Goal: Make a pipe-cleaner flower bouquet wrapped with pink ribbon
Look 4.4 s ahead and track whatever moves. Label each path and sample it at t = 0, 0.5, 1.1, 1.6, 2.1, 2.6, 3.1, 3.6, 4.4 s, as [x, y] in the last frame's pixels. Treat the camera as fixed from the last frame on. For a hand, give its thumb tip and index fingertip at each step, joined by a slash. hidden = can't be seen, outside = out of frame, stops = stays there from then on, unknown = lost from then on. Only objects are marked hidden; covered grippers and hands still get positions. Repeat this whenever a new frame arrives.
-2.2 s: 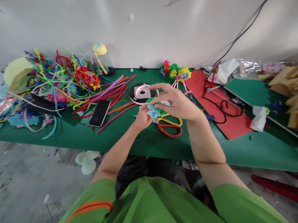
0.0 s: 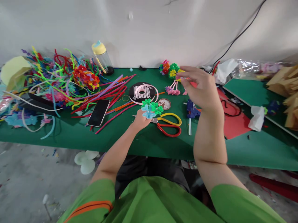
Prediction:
pipe-cleaner flower bouquet: [152, 109] [153, 106] [149, 102] [144, 100] [142, 100] [143, 101] [144, 101] [144, 102] [148, 103]
pink pipe-cleaner flower: [176, 92] [175, 91] [174, 91] [165, 100] [160, 102] [156, 104] stops
left hand: [154, 112]/[152, 116] [155, 110]/[151, 115] [151, 106]/[151, 111] [147, 104]/[152, 105] [146, 103]/[151, 107] [148, 104]/[151, 110] [148, 105]/[149, 113] [147, 104]/[147, 115] [152, 106]/[148, 115]
right hand: [181, 80]/[175, 76] [173, 95]/[171, 89] [172, 91]/[171, 92] [163, 97]/[164, 98] [156, 100]/[157, 100] [154, 102]/[156, 100] [156, 99]/[155, 99] [155, 101]/[155, 101] [158, 97]/[156, 96]

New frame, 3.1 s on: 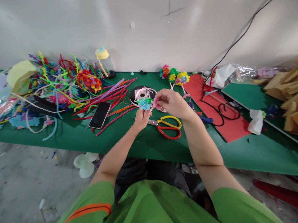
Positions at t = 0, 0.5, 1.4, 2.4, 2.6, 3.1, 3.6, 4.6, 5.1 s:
pink pipe-cleaner flower: [156, 105] [155, 106] [156, 105] [154, 99] [153, 98] hidden hidden hidden hidden
pink pipe-cleaner flower: hidden hidden hidden [172, 94] [171, 100] [158, 106] [156, 105] [156, 103] [155, 101]
left hand: [149, 108]/[149, 115] [148, 107]/[148, 117] [152, 109]/[149, 117] [149, 106]/[150, 110] [149, 105]/[151, 109] [153, 108]/[153, 113] [150, 107]/[151, 113] [152, 107]/[148, 114] [151, 106]/[148, 113]
right hand: [156, 102]/[156, 102] [155, 104]/[155, 104] [158, 100]/[156, 99] [172, 96]/[170, 97] [168, 101]/[171, 100] [159, 108]/[160, 106] [158, 106]/[159, 104] [164, 97]/[160, 97] [186, 99]/[183, 97]

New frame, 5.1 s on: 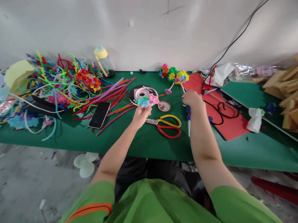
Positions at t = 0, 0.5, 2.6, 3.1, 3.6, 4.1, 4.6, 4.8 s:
pipe-cleaner flower bouquet: [147, 100] [146, 100] [153, 105] [150, 104] [149, 104] [161, 115] [162, 119] [163, 118]
pink pipe-cleaner flower: [185, 94] [179, 94] [157, 105] hidden hidden hidden hidden hidden
pink and purple pipe-cleaner flower: [168, 92] [168, 92] hidden [167, 92] [168, 93] [182, 91] [165, 108] [163, 111]
left hand: [150, 105]/[147, 112] [149, 104]/[147, 111] [156, 110]/[151, 113] [155, 108]/[151, 113] [153, 107]/[150, 116] [155, 118]/[152, 119] [159, 122]/[154, 123] [159, 121]/[153, 122]
right hand: [186, 98]/[183, 96] [180, 96]/[178, 96] [160, 97]/[152, 93] [168, 98]/[166, 92] [166, 98]/[164, 96] [179, 89]/[184, 87] [165, 105]/[165, 104] [163, 108]/[163, 108]

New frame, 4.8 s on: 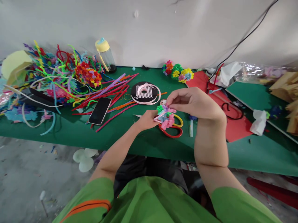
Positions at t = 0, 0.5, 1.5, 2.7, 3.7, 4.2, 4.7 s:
pipe-cleaner flower bouquet: [165, 117] [166, 119] [165, 119] [163, 124] [158, 120] [157, 120] [147, 103]
pink and purple pipe-cleaner flower: [168, 110] [163, 118] hidden hidden hidden hidden hidden
left hand: [161, 120]/[155, 121] [161, 122]/[158, 122] [159, 120]/[153, 120] [163, 125]/[164, 120] [162, 123]/[151, 120] unknown
right hand: [168, 107]/[168, 107] [167, 112]/[163, 117] [170, 110]/[164, 117] [162, 113]/[158, 125] [158, 115]/[153, 118] [155, 110]/[147, 113] [155, 112]/[154, 111]

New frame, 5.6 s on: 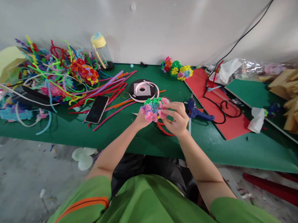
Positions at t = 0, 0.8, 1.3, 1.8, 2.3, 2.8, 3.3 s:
pipe-cleaner flower bouquet: [154, 110] [157, 116] [156, 114] [158, 114] [156, 112] stops
left hand: [157, 114]/[157, 114] [157, 117]/[153, 118] [159, 117]/[152, 119] [159, 117]/[156, 119] [160, 117]/[158, 118] stops
right hand: [162, 114]/[160, 113] [161, 118]/[156, 115] [162, 116]/[155, 115] [162, 116]/[162, 108] [166, 114]/[164, 115] [168, 114]/[167, 118] [162, 118]/[162, 121]

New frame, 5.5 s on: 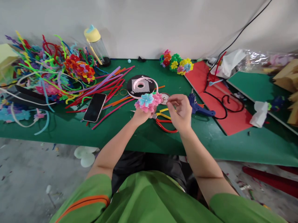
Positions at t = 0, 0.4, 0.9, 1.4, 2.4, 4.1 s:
pipe-cleaner flower bouquet: [149, 102] [148, 101] [149, 102] [153, 100] [157, 103] [158, 106]
left hand: [157, 105]/[154, 111] [154, 101]/[155, 103] [158, 106]/[158, 109] [160, 105]/[164, 108] [160, 112]/[159, 115] [163, 114]/[155, 122]
right hand: [167, 104]/[167, 101] [149, 115]/[149, 111] [149, 117]/[153, 118] [151, 115]/[151, 115] [158, 110]/[159, 111] [160, 112]/[161, 110]

